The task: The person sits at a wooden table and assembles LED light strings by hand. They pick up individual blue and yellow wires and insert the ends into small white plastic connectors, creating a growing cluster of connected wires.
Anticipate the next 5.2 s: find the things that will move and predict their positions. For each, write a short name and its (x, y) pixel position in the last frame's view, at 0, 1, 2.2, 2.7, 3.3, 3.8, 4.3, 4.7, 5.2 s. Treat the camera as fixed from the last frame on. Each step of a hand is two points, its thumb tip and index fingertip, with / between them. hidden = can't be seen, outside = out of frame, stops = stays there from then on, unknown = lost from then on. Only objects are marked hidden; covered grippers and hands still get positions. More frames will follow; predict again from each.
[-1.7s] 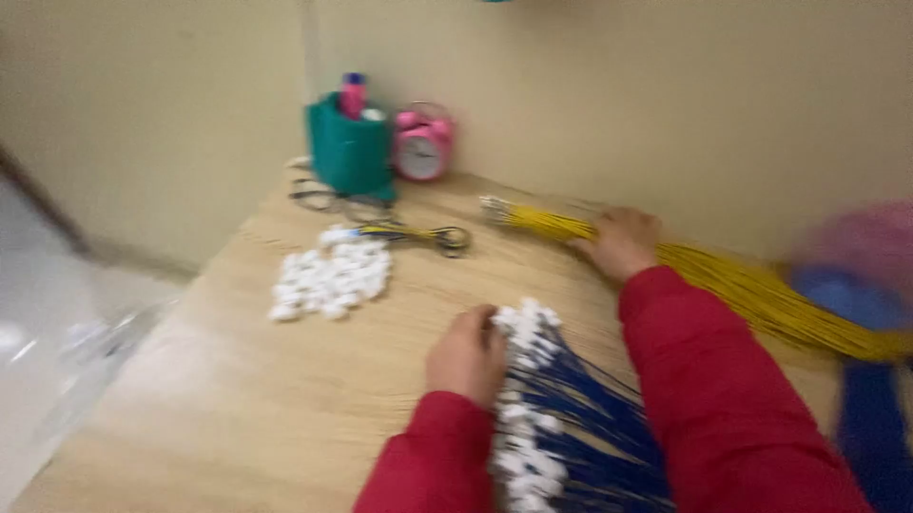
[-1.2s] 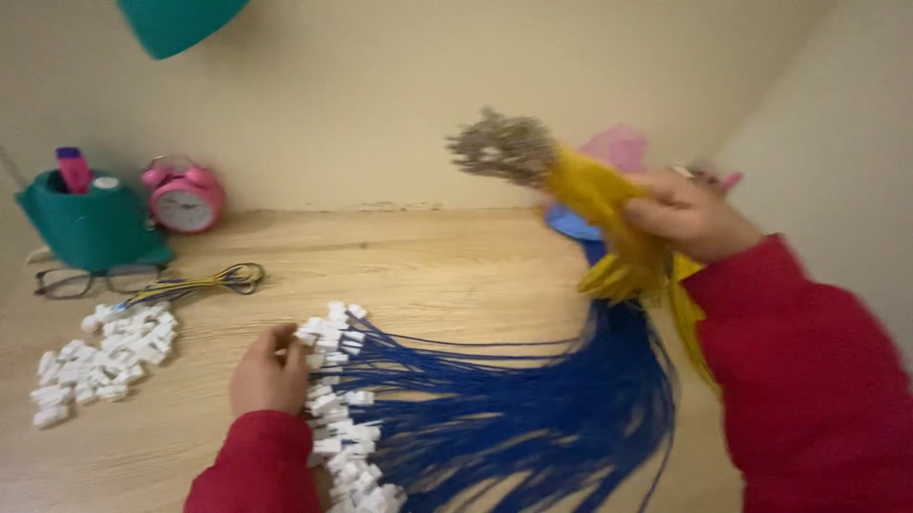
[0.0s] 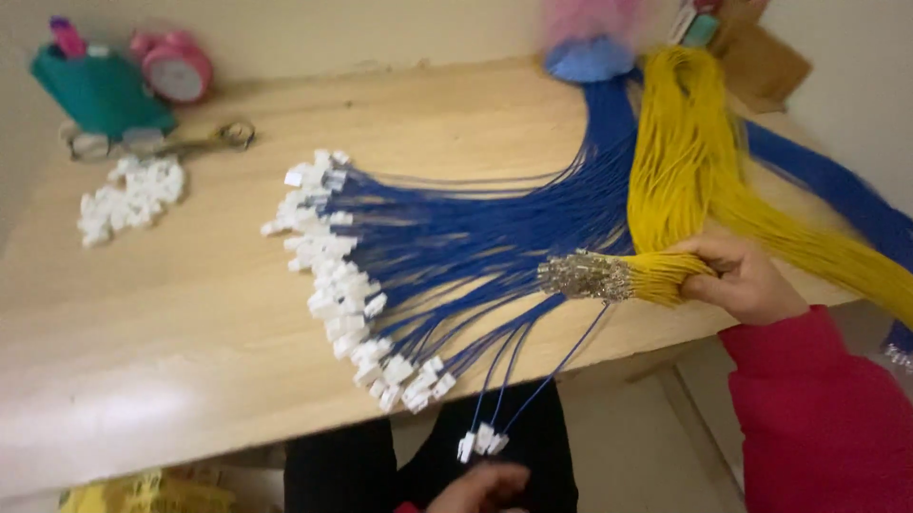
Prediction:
large bundle of yellow wires: (678, 185) (669, 187) (659, 119) (659, 119) (659, 119) (625, 207) (644, 126) (614, 149) (597, 165)
bundle of blue wires with white connectors: (492, 242) (497, 247) (474, 220) (504, 187) stops
left hand: (518, 507)/(526, 472) (472, 427)/(446, 379) (378, 299)/(358, 260) (386, 316)/(375, 278) (379, 330)/(376, 284) (372, 301)/(356, 262) (345, 201)/(338, 163) (401, 176)/(395, 167) (404, 187)/(399, 189)
right hand: (677, 281)/(659, 263) (666, 307)/(648, 279) (547, 231)/(536, 219) (561, 132)/(572, 133) (574, 75)/(578, 52) (552, 430)/(495, 374) (465, 190)/(479, 159) (406, 191)/(425, 165) (416, 205)/(422, 184)

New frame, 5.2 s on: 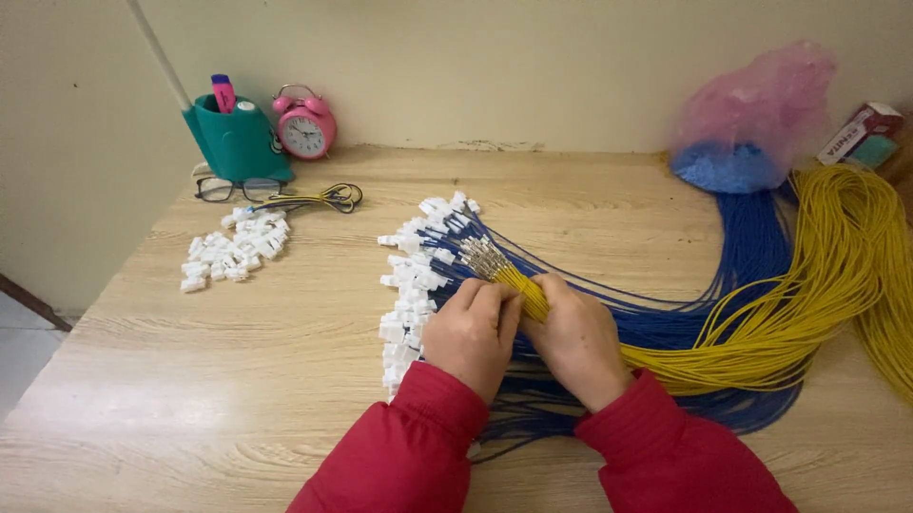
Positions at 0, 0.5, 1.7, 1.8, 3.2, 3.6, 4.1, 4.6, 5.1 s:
large bundle of yellow wires: (778, 321) (778, 324) (782, 322) (781, 322) (794, 325) (783, 320) (798, 318) (787, 323) (789, 320)
thin rubber band: hidden hidden hidden hidden (525, 294) (518, 296) (509, 298) (534, 298) (470, 280)
left hand: (518, 296)/(513, 298) (515, 299)/(508, 300) (514, 297)/(505, 300) (513, 298)/(504, 301) (523, 327)/(521, 312) (484, 342)/(498, 268) (479, 291)/(483, 267) (515, 310)/(525, 301) (502, 305)/(514, 299)
right hand: (521, 310)/(531, 287) (526, 311)/(533, 284) (521, 311)/(533, 285) (523, 312)/(533, 286) (529, 300)/(538, 260) (527, 318)/(522, 279) (549, 295)/(557, 269) (533, 305)/(540, 267) (520, 316)/(525, 278)

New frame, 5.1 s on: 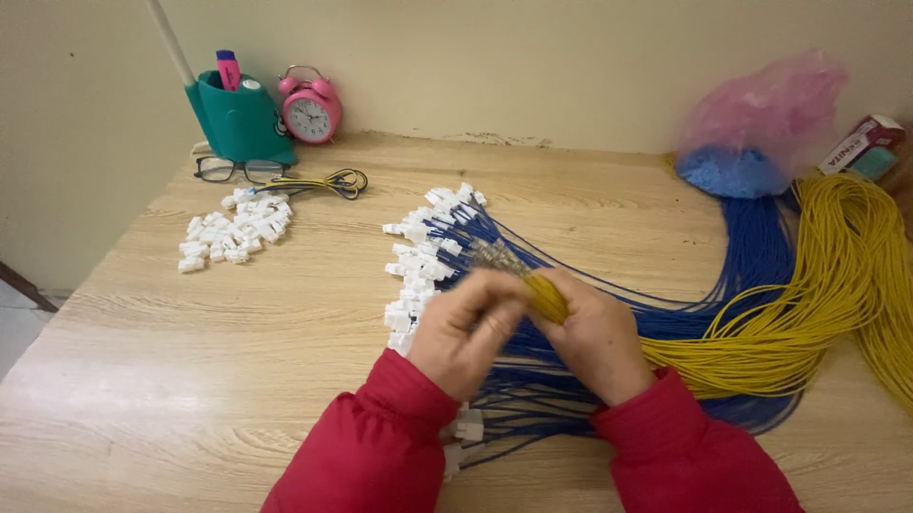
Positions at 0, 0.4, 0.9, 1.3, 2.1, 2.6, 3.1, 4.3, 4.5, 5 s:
large bundle of yellow wires: (799, 325) (791, 326) (802, 326) (675, 360) (675, 360) (675, 360) (775, 368) (774, 358) (777, 356) (786, 340)
thin rubber band: (477, 273) (433, 260) (465, 275) (532, 315) hidden hidden hidden hidden hidden hidden
small bunch of yellow wires: hidden hidden hidden hidden hidden hidden hidden (532, 445) (528, 450) (551, 350)
left hand: (513, 299)/(525, 293) (430, 246)/(434, 240) (456, 263)/(459, 259) (517, 316)/(527, 313) (514, 304)/(521, 284) (496, 291)/(504, 275) (550, 481)/(535, 400) outside outside (474, 452)/(415, 356)
right hand: (525, 313)/(531, 275) (547, 349)/(543, 333) (536, 475)/(529, 432) (531, 315)/(520, 297) (706, 236)/(716, 232) (702, 214)/(716, 191) (587, 477)/(589, 421) (549, 472)/(558, 426) (550, 469)/(558, 446) (571, 371)/(568, 377)

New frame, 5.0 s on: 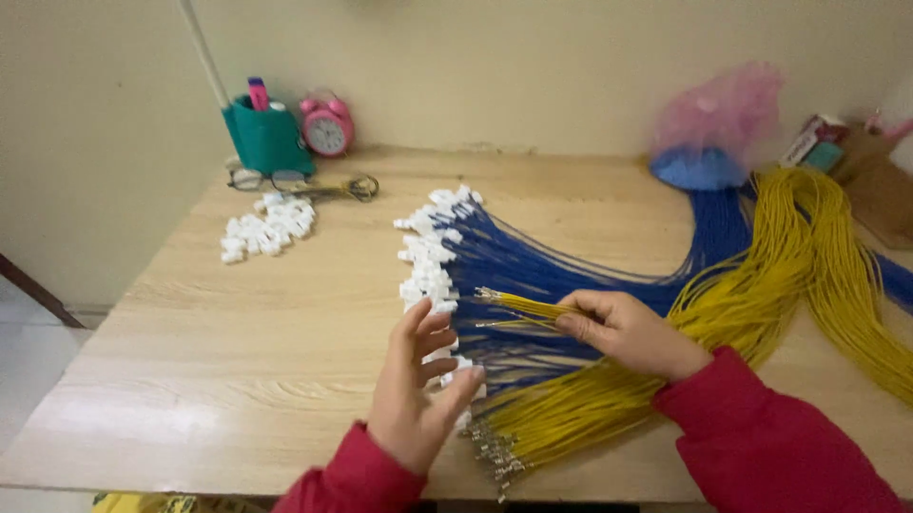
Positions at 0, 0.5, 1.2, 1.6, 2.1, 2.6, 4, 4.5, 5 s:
bundle of blue wires with white connectors: (564, 285) (564, 285) (564, 285) (564, 285) (558, 292) (562, 313) (515, 294) stops
small bunch of yellow wires: (542, 308) (538, 303) (526, 302) (589, 183) (546, 218) (530, 238) (519, 322) stops
blue wire with white connector: hidden hidden hidden hidden hidden hidden (439, 197) (461, 216) (459, 230)
left hand: (482, 375)/(432, 306) (523, 306)/(511, 278) (518, 309)/(510, 300) (459, 262)/(459, 242) (545, 259)/(525, 231) (525, 312)/(489, 278) (413, 201)/(408, 184) (445, 213)/(451, 197) (440, 211)/(439, 202)
right hand: (559, 323)/(557, 330) (555, 305)/(544, 319) (539, 306)/(535, 312) (591, 196)/(580, 209) (548, 234)/(544, 244) (539, 250)/(528, 264) (517, 226)/(510, 216) (502, 207)/(499, 206) (499, 210)/(497, 205)

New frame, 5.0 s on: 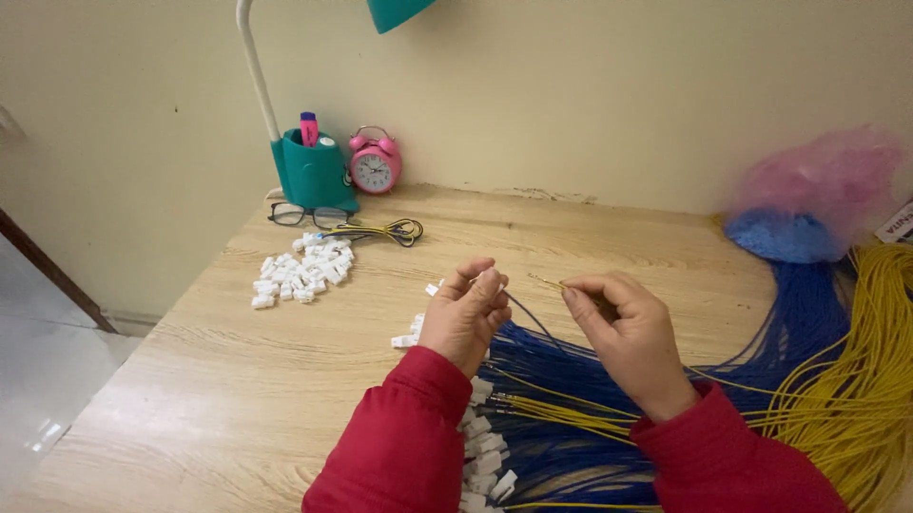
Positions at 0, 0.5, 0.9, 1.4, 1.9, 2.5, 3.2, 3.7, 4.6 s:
blue wire with white connector: (511, 296) (506, 286) (515, 291) (514, 292) (514, 292) (516, 291) (520, 297) (526, 304) (530, 275)
single yellow wire: (555, 284) (546, 290) (547, 291) (547, 293) (545, 298) (544, 300) (543, 305) (545, 309) (540, 290)
left hand: (491, 273)/(491, 261) (499, 278)/(501, 264) (503, 283)/(507, 270) (503, 284)/(506, 271) (504, 287)/(506, 272) (506, 287)/(507, 273) (519, 296)/(518, 279) (528, 304)/(526, 287) (468, 287)/(463, 257)
right hand: (566, 288)/(563, 281) (562, 293)/(561, 285) (564, 297)/(560, 293) (567, 293)/(559, 296) (562, 300)/(556, 309) (558, 302)/(555, 313) (555, 309)/(553, 318) (554, 305)/(548, 311) (544, 321)/(534, 312)

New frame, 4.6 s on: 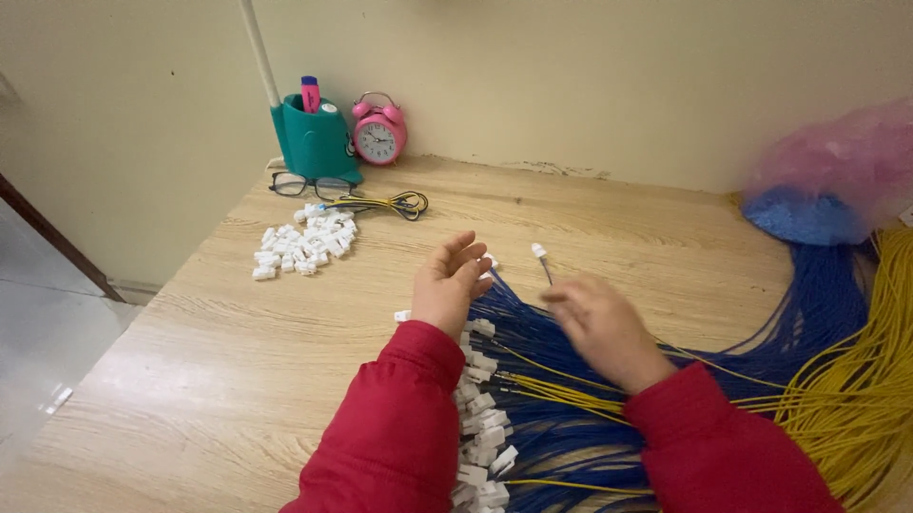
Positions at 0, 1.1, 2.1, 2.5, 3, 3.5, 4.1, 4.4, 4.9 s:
blue wire with white connector: (541, 255) (543, 253) (499, 226) (512, 255) (521, 267) stops
single yellow wire: (552, 271) hidden hidden hidden hidden (525, 293) stops
blue wire with white connector: hidden hidden (523, 254) (531, 264) (504, 275) stops
single yellow wire: (549, 369) (549, 369) (549, 369) (549, 369) (549, 369) (525, 359) (538, 326) (565, 310) (561, 297)
left hand: (476, 266)/(472, 235) (447, 259)/(440, 228) (509, 249)/(484, 218) (471, 254)/(446, 224) (519, 270)/(520, 251) (493, 264)/(497, 246) (492, 265)/(501, 248) stops
right hand: (554, 303)/(544, 293) (527, 285)/(529, 287) (528, 290)/(537, 286) (536, 292)/(535, 290) (527, 303)/(526, 291) (525, 367)/(535, 358) (548, 331)/(537, 333) (554, 287)/(549, 290) (556, 277)/(558, 301)

